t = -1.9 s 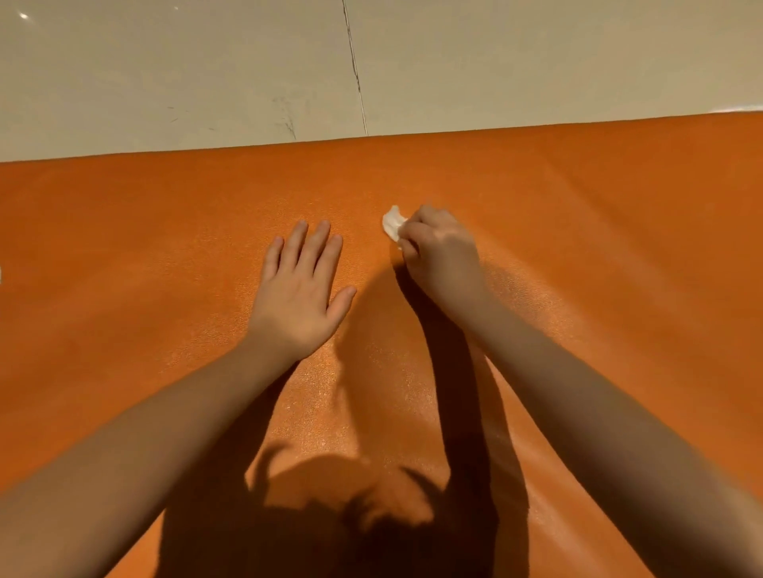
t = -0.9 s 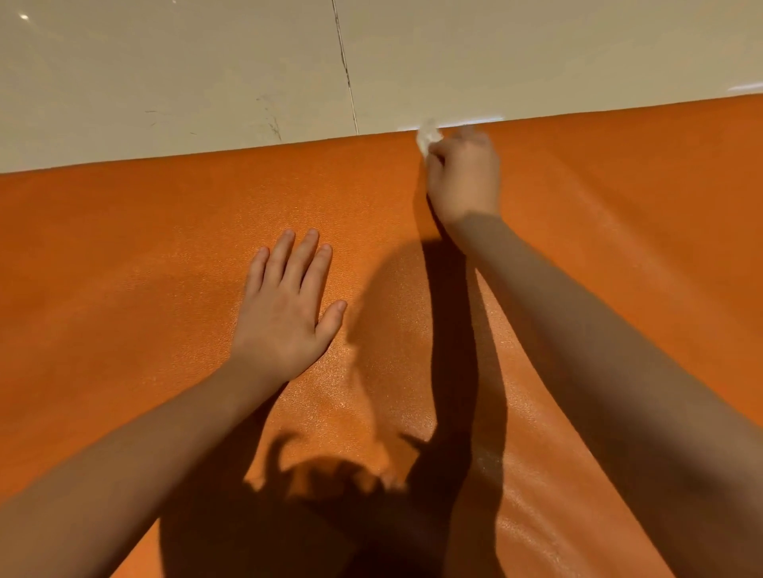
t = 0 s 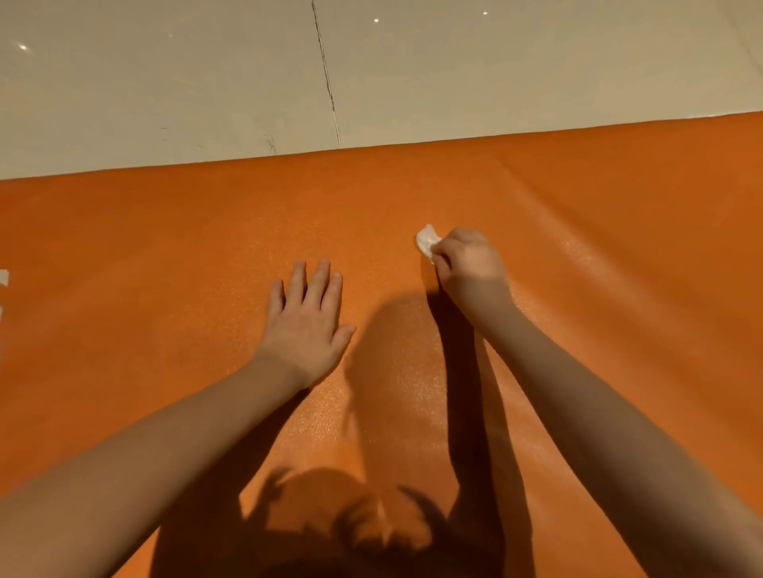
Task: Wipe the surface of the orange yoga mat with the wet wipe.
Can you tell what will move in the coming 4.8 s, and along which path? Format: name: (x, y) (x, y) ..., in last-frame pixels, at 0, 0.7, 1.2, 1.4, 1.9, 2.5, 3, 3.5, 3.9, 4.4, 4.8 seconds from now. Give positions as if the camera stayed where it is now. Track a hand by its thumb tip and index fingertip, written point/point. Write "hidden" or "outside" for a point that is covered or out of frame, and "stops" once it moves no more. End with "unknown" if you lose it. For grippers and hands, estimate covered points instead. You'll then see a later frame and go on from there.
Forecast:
crumpled white wet wipe: (428, 241) (423, 338) (467, 385) (441, 432) (493, 455) (502, 551) outside (566, 577) (556, 545) (520, 521) (502, 473)
left hand: (353, 318)/(335, 265) (377, 429)/(364, 360) (392, 503)/(376, 429) (398, 524)/(375, 445) (422, 543)/(382, 455) (450, 523)/(424, 448) (445, 526)/(419, 454) (440, 530)/(418, 457) (423, 564)/(410, 479) (444, 487)/(420, 430) (454, 444)/(425, 393)
right hand: (437, 252)/(438, 257) (437, 349)/(432, 348) (477, 401)/(475, 397) (450, 449)/(447, 448) (496, 463)/(494, 427) (519, 566)/(511, 561) outside outside (571, 555)/(555, 529) (540, 534)/(528, 514) (517, 478)/(500, 452)

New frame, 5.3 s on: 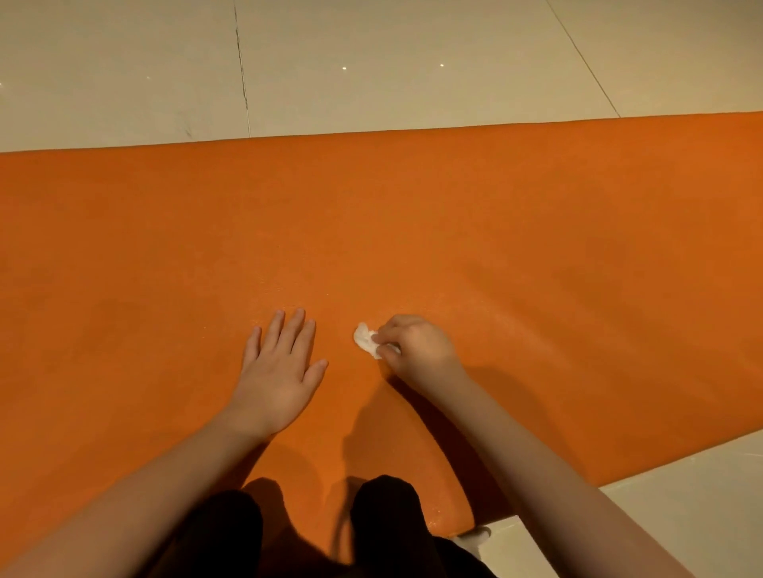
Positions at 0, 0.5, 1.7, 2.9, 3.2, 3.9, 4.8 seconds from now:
crumpled white wet wipe: (367, 341) (394, 285) (384, 192) (398, 131) (420, 134) (433, 177) (447, 280)
left hand: (326, 358)/(311, 313) (333, 313)/(316, 277) (329, 286)/(313, 259) (361, 253)/(349, 205) (374, 269)/(355, 212) (373, 269)/(353, 213) (402, 349)/(395, 297)
right hand: (383, 339)/(376, 332) (406, 296)/(403, 299) (395, 202)/(394, 207) (412, 139)/(407, 147) (429, 138)/(424, 145) (441, 184)/(438, 186) (460, 284)/(457, 289)

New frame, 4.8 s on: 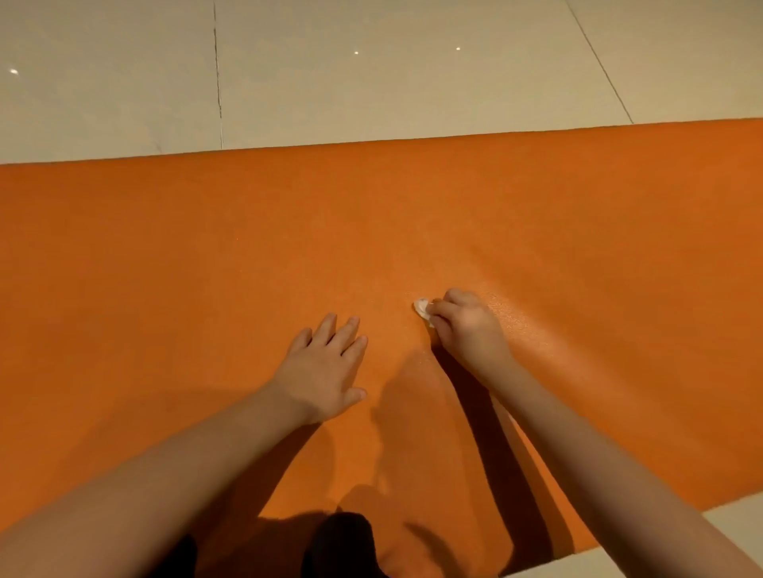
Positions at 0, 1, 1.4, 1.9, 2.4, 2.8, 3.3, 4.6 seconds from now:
crumpled white wet wipe: (423, 310) (448, 431) (479, 448) (525, 475) (532, 519) (502, 459) (513, 439) (503, 322)
left hand: (367, 389)/(365, 329) (359, 491)/(349, 420) (362, 474)/(339, 429) (470, 468)/(436, 398) (459, 453)/(435, 401) (450, 453)/(435, 402) (447, 450)/(432, 401) (456, 374)/(420, 335)
right hand: (436, 316)/(434, 320) (465, 440)/(453, 433) (491, 456)/(480, 443) (536, 486)/(519, 468) (549, 546)/(527, 524) (517, 472)/(504, 455) (535, 450)/(524, 434) (516, 333)/(507, 332)

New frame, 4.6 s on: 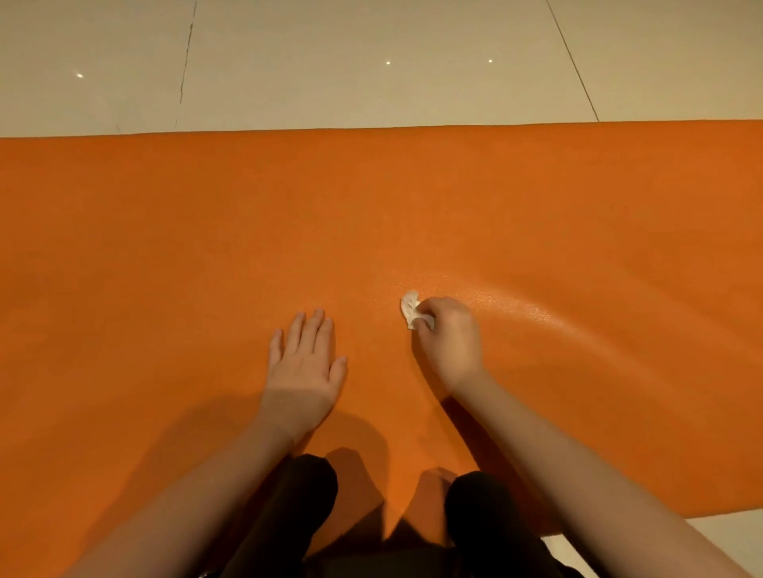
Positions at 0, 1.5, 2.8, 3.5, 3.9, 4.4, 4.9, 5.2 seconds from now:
crumpled white wet wipe: (412, 310) (404, 198) (411, 125) (439, 125) (447, 124) (454, 150) (459, 199) (465, 223)
left hand: (344, 354)/(328, 317) (352, 271)/(338, 245) (377, 224)/(359, 203) (389, 226)/(359, 201) (390, 223)/(359, 197) (394, 229)/(365, 199) (403, 290)/(377, 266) (403, 283)/(390, 238)
right hand: (423, 322)/(417, 321) (414, 208)/(413, 212) (394, 164)/(408, 128) (419, 155)/(438, 128) (425, 158)/(445, 129) (432, 183)/(453, 155) (439, 234)/(459, 201) (445, 258)/(463, 225)

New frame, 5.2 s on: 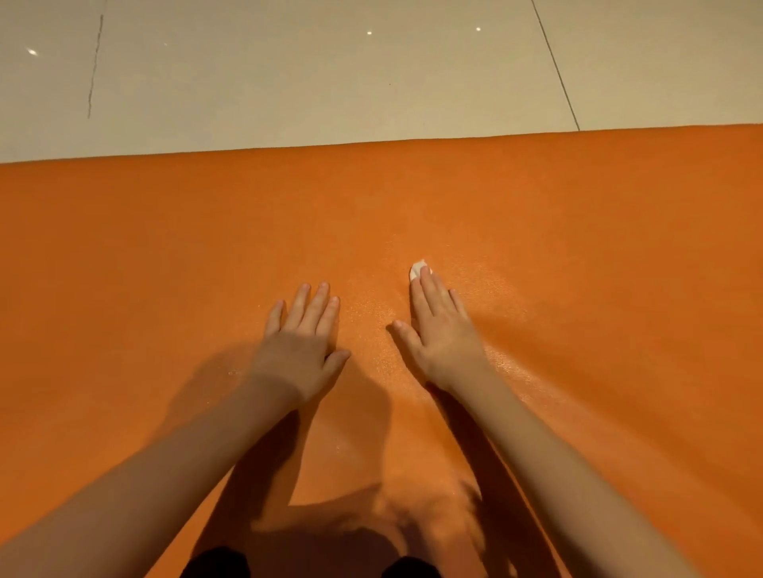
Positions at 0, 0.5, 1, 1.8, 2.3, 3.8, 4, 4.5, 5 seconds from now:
crumpled white wet wipe: (417, 271) (433, 309) (448, 366) (477, 454) (492, 526) (509, 454) (518, 416) (526, 359) (501, 359)
left hand: (349, 340)/(334, 286) (360, 373)/(347, 313) (399, 430)/(387, 366) (414, 507)/(397, 411) (400, 475)/(391, 414) (400, 484)/(390, 424) (401, 482)/(393, 422) (431, 438)/(405, 366) (426, 375)/(406, 327)
right hand: (394, 314)/(417, 269) (409, 354)/(431, 308) (425, 415)/(445, 359) (469, 496)/(470, 435) outside/(476, 500) (487, 503)/(505, 438) (505, 457)/(515, 400) (493, 396)/(517, 352) (474, 406)/(498, 353)

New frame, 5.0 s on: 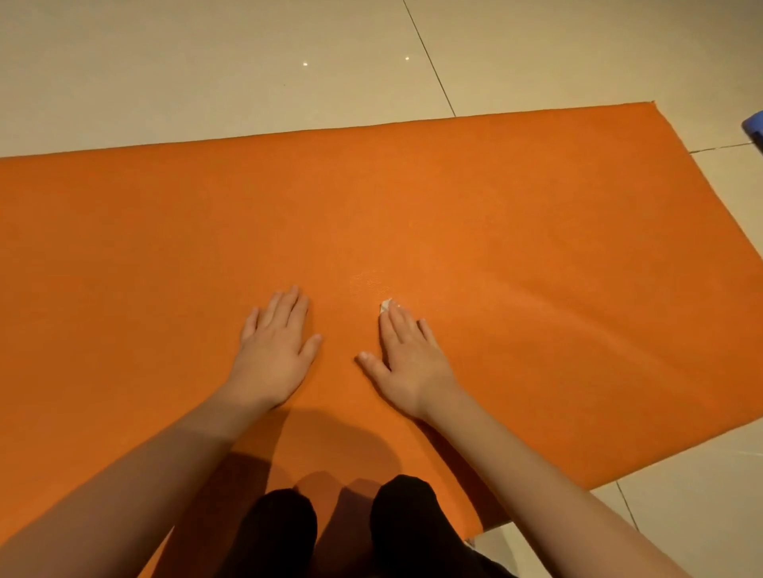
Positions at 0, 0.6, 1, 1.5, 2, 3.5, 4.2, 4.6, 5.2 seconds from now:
crumpled white wet wipe: (386, 306) (386, 264) (375, 239) (380, 201) (345, 183) (382, 118) (403, 140) (412, 166) (458, 212)
left hand: (321, 329)/(303, 291) (319, 343)/(304, 310) (316, 325)/(305, 286) (316, 291)/(299, 262) (324, 254)/(309, 222) (352, 235)/(332, 183) (363, 268)/(343, 207) (373, 291)/(352, 228) (372, 310)/(354, 257)
right hand: (363, 349)/(387, 304) (377, 300)/(389, 261) (369, 272)/(378, 237) (362, 236)/(381, 202) (335, 221)/(346, 185) (359, 139)/(382, 118) (382, 172)/(402, 143) (393, 202)/(411, 168) (445, 242)/(458, 214)

